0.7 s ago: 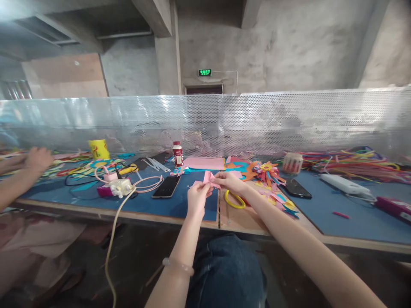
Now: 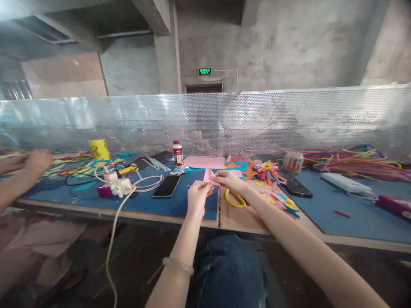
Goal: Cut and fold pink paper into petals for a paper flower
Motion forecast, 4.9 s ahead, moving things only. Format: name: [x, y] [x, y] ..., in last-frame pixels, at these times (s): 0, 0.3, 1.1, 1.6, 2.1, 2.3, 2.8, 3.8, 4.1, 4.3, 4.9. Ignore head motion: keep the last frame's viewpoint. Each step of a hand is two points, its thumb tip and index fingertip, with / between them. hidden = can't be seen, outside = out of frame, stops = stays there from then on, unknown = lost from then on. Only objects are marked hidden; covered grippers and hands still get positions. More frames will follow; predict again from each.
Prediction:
left hand: [213, 183]/[213, 184] [213, 183]/[212, 184] [212, 183]/[212, 184] [212, 183]/[212, 184] [211, 182]/[210, 183] [210, 181]/[209, 182] [211, 183]/[212, 183] [210, 183]/[210, 182] [209, 181]/[208, 181] stops
right hand: [211, 178]/[215, 182] [211, 178]/[214, 182] [211, 178]/[213, 181] [213, 183]/[215, 184] [213, 183]/[216, 185] [213, 186]/[214, 187] [213, 184]/[214, 186] [215, 184]/[215, 191] [212, 186]/[214, 192] [212, 188]/[214, 194] [211, 189]/[211, 191]

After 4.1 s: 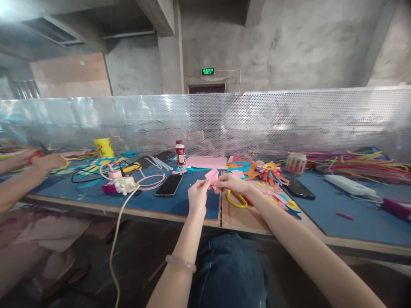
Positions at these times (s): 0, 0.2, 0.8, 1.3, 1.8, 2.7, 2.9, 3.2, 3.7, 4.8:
folded pink paper: [213, 178] [213, 178] [210, 177] [209, 178] [208, 178] [215, 180] [215, 180] [215, 180] [218, 172] [235, 172]
yellow and red scissors: [238, 198] [238, 198] [238, 198] [238, 198] [238, 198] [238, 198] [238, 198] [238, 198] [238, 198] [236, 181]
left hand: [211, 181]/[210, 181] [210, 181]/[210, 182] [208, 180]/[208, 180] [207, 180]/[206, 179] [206, 180]/[206, 180] [214, 183]/[215, 184] [214, 183]/[215, 183] [214, 183]/[214, 183] [215, 176]/[218, 178] [230, 175]/[231, 175]
right hand: [214, 186]/[216, 191] [214, 188]/[216, 193] [213, 189]/[213, 191] [212, 188]/[214, 193] [214, 189]/[214, 194] [217, 181]/[219, 191] [218, 178]/[221, 189] [219, 177]/[222, 184] [219, 174]/[220, 178] [229, 178]/[232, 184]

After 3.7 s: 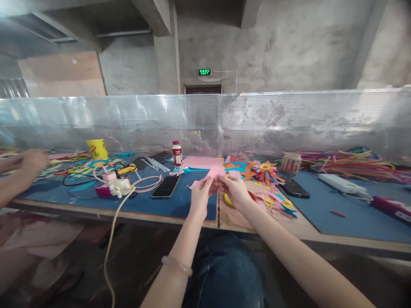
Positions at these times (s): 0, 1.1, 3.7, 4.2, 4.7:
folded pink paper: [215, 174] [232, 174] [276, 176] [279, 178] [280, 178]
yellow and red scissors: [231, 200] [234, 182] [286, 219] [287, 220] [290, 221]
left hand: [213, 178]/[215, 179] [227, 176]/[229, 177] [271, 181]/[272, 176] [273, 184]/[276, 178] [274, 185]/[276, 178]
right hand: [217, 176]/[217, 180] [227, 179]/[229, 186] [275, 245]/[264, 221] [276, 246]/[264, 221] [278, 248]/[266, 222]

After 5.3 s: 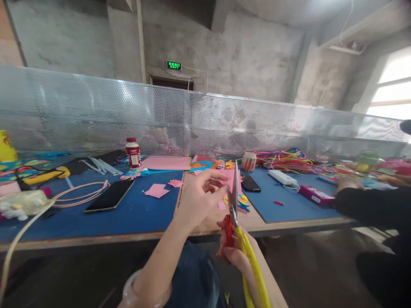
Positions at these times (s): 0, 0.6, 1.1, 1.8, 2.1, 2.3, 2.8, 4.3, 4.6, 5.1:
folded pink paper: [231, 180] [231, 180] [231, 181] [230, 180] [230, 181] [229, 181] [226, 180] [215, 177] [209, 175] [211, 181]
yellow and red scissors: [236, 223] [236, 224] [236, 225] [234, 225] [233, 225] [233, 225] [232, 225] [228, 222] [228, 219] [224, 229]
left hand: [226, 187]/[228, 180] [226, 187]/[228, 181] [228, 187]/[229, 181] [227, 187]/[228, 181] [226, 188]/[228, 178] [225, 188]/[229, 178] [225, 189]/[229, 178] [212, 177]/[212, 171] [207, 175]/[205, 173] [209, 178]/[206, 182]
right hand: [225, 251]/[219, 227] [226, 253]/[219, 227] [225, 254]/[219, 228] [225, 249]/[218, 233] [219, 248]/[217, 237] [218, 248]/[218, 241] [217, 245]/[218, 244] [210, 242]/[218, 222] [213, 229]/[215, 227] [214, 230]/[211, 244]

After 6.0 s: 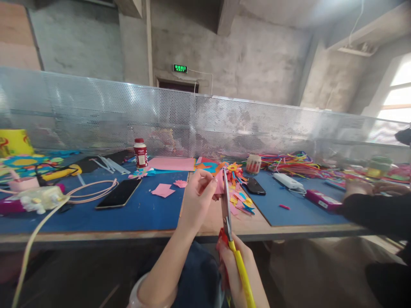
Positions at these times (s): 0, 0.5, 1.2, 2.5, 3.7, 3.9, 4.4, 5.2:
folded pink paper: [219, 182] [218, 182] [223, 179] [229, 188] stops
yellow and red scissors: [230, 235] [228, 236] [238, 234] [247, 235] [245, 236] stops
left hand: [217, 181]/[213, 184] [215, 180]/[212, 183] [221, 183]/[221, 183] [223, 193]/[230, 190] [229, 190]/[230, 181] stops
right hand: [219, 238]/[217, 253] [217, 239]/[218, 258] [225, 234]/[220, 250] [226, 235]/[222, 246] [227, 236]/[225, 249] [227, 236]/[225, 250] [227, 237]/[224, 250] [227, 237]/[224, 253]

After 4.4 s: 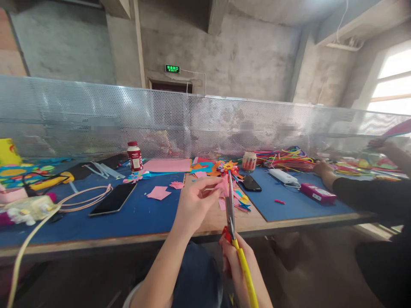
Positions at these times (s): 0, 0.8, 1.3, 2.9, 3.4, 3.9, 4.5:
folded pink paper: [223, 187] [223, 186] [222, 187] [168, 179] [161, 192] [164, 192] [166, 193]
yellow and red scissors: [232, 234] [231, 235] [231, 235] [182, 191] [187, 183] stops
pile of colorful paper scraps: [239, 200] [239, 200] [239, 200] [239, 200] [239, 200] [239, 200] [233, 194]
left hand: [221, 189]/[223, 181] [220, 190]/[224, 181] [220, 191]/[223, 182] [169, 177]/[169, 171] [161, 191]/[161, 185] [165, 191]/[167, 186] [168, 191]/[171, 187]
right hand: [223, 236]/[221, 249] [223, 236]/[221, 252] [221, 235]/[222, 255] [206, 188]/[214, 198] unknown

